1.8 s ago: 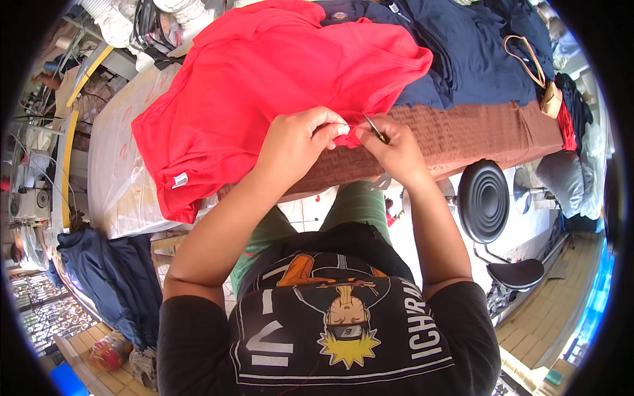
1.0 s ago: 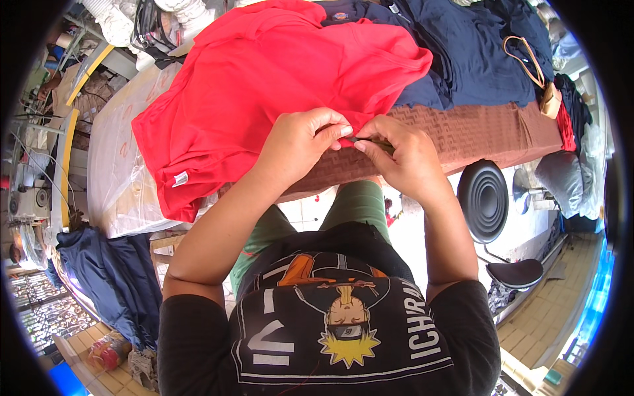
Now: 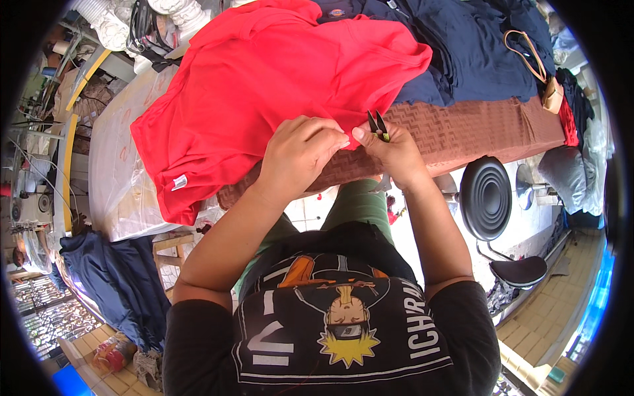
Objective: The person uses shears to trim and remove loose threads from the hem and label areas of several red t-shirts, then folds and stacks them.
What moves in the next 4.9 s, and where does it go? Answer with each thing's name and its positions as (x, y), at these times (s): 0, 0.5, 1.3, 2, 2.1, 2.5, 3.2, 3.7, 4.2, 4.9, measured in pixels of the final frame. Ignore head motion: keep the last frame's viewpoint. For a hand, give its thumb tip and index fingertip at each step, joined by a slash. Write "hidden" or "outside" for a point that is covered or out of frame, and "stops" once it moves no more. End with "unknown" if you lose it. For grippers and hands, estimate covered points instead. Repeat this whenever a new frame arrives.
black and green thread snips: (379, 128) (384, 128) (377, 137) (370, 149) (373, 150) (370, 159) (346, 173) stops
left hand: (337, 140)/(340, 132) (339, 149)/(341, 131) (338, 143)/(337, 142) (340, 142)/(341, 138) (347, 160)/(342, 159) (322, 163)/(320, 153) (300, 186)/(300, 178) (311, 192)/(309, 184) (312, 193)/(310, 185) (314, 196)/(312, 189)
right hand: (353, 131)/(353, 139) (358, 129)/(355, 138) (362, 149)/(369, 137) (364, 158)/(371, 143) (367, 157)/(373, 142) (357, 168)/(357, 148) (345, 182)/(347, 159) (343, 182)/(346, 169) (340, 183)/(341, 169) (338, 182)/(340, 169)

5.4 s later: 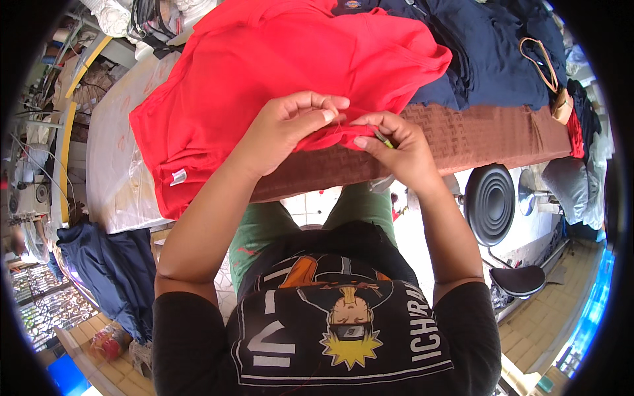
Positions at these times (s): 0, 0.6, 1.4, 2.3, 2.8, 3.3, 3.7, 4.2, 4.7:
black and green thread snips: (382, 138) (368, 133) (474, 76) (387, 142) (369, 153) (413, 194) (412, 185) (435, 168) (434, 164)
left hand: (324, 114)/(333, 113) (304, 99)/(320, 107) (337, 186)/(339, 178) (317, 111)/(321, 118) (288, 194)/(283, 176) (233, 260)/(234, 250) (291, 187)/(282, 181) (256, 215)/(249, 205) (239, 241)/(239, 234)
right hand: (356, 141)/(354, 122) (359, 138)/(367, 120) (474, 86)/(481, 63) (350, 147)/(360, 137) (345, 161)/(347, 145) (383, 208)/(377, 200) (377, 189)/(367, 171) (402, 166)/(393, 150) (400, 161)/(391, 145)

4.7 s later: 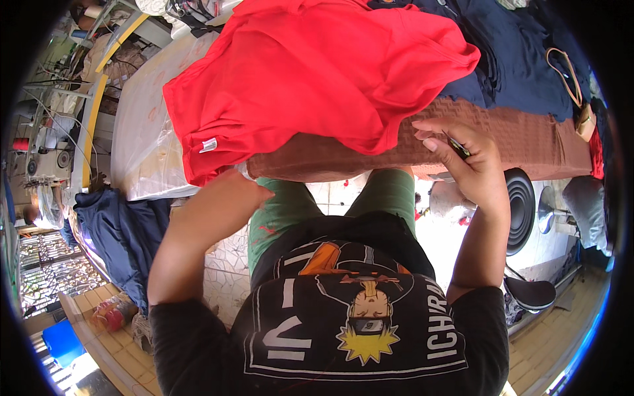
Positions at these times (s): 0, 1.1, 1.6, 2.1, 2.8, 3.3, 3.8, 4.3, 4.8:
red t-shirt with logo: (311, 81) (322, 51) (313, 62) (315, 65) (314, 71) (316, 73) (376, 34) (310, 78) (332, 48)
black and green thread snips: (459, 148) (436, 109) (438, 104) (437, 107) (452, 120) (424, 133) (495, 119) (519, 127) (485, 121)
left hand: (262, 212)/(262, 206) (340, 96)/(348, 90) (380, 143)/(375, 127) (392, 124)/(382, 95) (386, 107)/(388, 103) (393, 111)/(394, 106) (377, 87)/(358, 113) (423, 109)/(423, 94) (434, 67)/(440, 50)
right hand: (426, 142)/(419, 126) (413, 95)/(420, 86) (408, 95)/(415, 87) (405, 103)/(409, 93) (429, 128)/(442, 107) (420, 138)/(425, 123) (476, 119)/(486, 102) (501, 117)/(511, 104) (450, 99)/(450, 102)

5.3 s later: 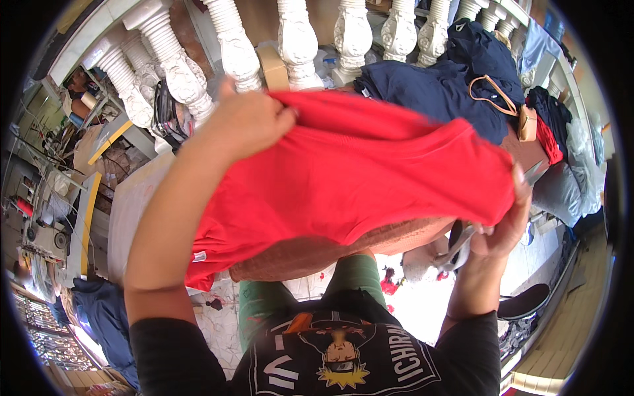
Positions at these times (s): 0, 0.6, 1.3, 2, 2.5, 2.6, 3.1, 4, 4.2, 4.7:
red t-shirt with logo: (322, 173) (275, 139) (279, 203) (280, 202) (275, 209) (275, 210) (276, 208) (277, 207) (278, 209) (281, 211)
black and green thread snips: (532, 175) (487, 28) (381, 197) (361, 214) (319, 240) (313, 245) (312, 231) (354, 232) (385, 213) (386, 181)
left hand: (295, 122)/(270, 133) (163, 88)/(140, 106) (285, 229)/(283, 216) (285, 230)/(283, 226) (281, 256)/(280, 251) (282, 256)/(280, 251) (280, 284)/(278, 281) (262, 254)/(265, 240) (245, 245)/(252, 227) (229, 199)/(234, 205)
right hand: (516, 165)/(491, 148) (454, 18)/(462, 42) (365, 203)/(361, 199) (346, 214)/(349, 210) (316, 245)/(317, 231) (312, 250)/(311, 237) (314, 235)/(314, 225) (356, 233)/(353, 223) (371, 214)/(372, 206) (362, 189)/(366, 191)

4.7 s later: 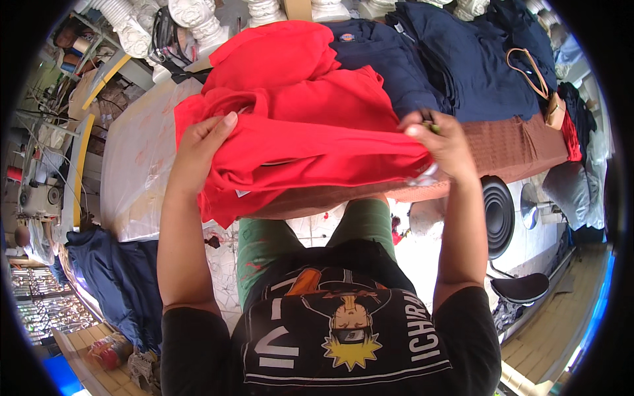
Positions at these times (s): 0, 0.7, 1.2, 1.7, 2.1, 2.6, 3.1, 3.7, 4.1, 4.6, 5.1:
red t-shirt with logo: (302, 137) (292, 133) (288, 135) (286, 134) (283, 130) (283, 145) (289, 132) (296, 124) stops
black and green thread snips: (430, 122) (387, 127) (372, 125) (370, 139) (373, 142) (381, 143) (422, 130) (374, 157) (380, 157) (374, 157) (359, 165)
left hand: (238, 118)/(244, 126) (343, 147)/(344, 135) (343, 127)/(343, 125) (342, 121)/(343, 121) (353, 131)/(352, 137) (230, 147)/(229, 118) (311, 160)/(310, 151) (340, 164)/(353, 132) (347, 163)/(346, 147) (334, 157)/(331, 153) (333, 154)/(331, 151)
right hand: (402, 125)/(405, 128) (367, 128)/(374, 115) (371, 129)/(369, 122) (364, 140)/(364, 131) (366, 139)/(365, 130) (365, 139)/(372, 124) (398, 124)/(403, 113) (347, 160)/(345, 162) (354, 159)/(355, 156) (350, 159)/(354, 146) (350, 171)/(356, 162)

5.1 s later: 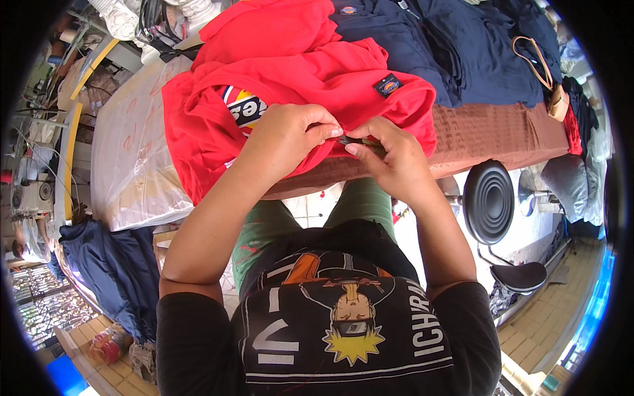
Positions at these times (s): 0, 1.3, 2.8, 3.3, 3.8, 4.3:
red t-shirt with logo: (289, 101) (294, 109) (272, 115) (279, 109) stops
black and green thread snips: (361, 143) (363, 159) (375, 136) (365, 133) (366, 145) (358, 147)
left hand: (333, 130)/(330, 127) (327, 136)/(324, 133) (314, 145)/(324, 131) (322, 144)/(323, 137) (322, 138)/(324, 134) (321, 129)/(324, 122)
right hand: (351, 149)/(357, 140) (352, 156)/(352, 147) (342, 139)/(343, 133) (352, 149)/(356, 128) (355, 154)/(362, 140) (353, 153)/(359, 137)

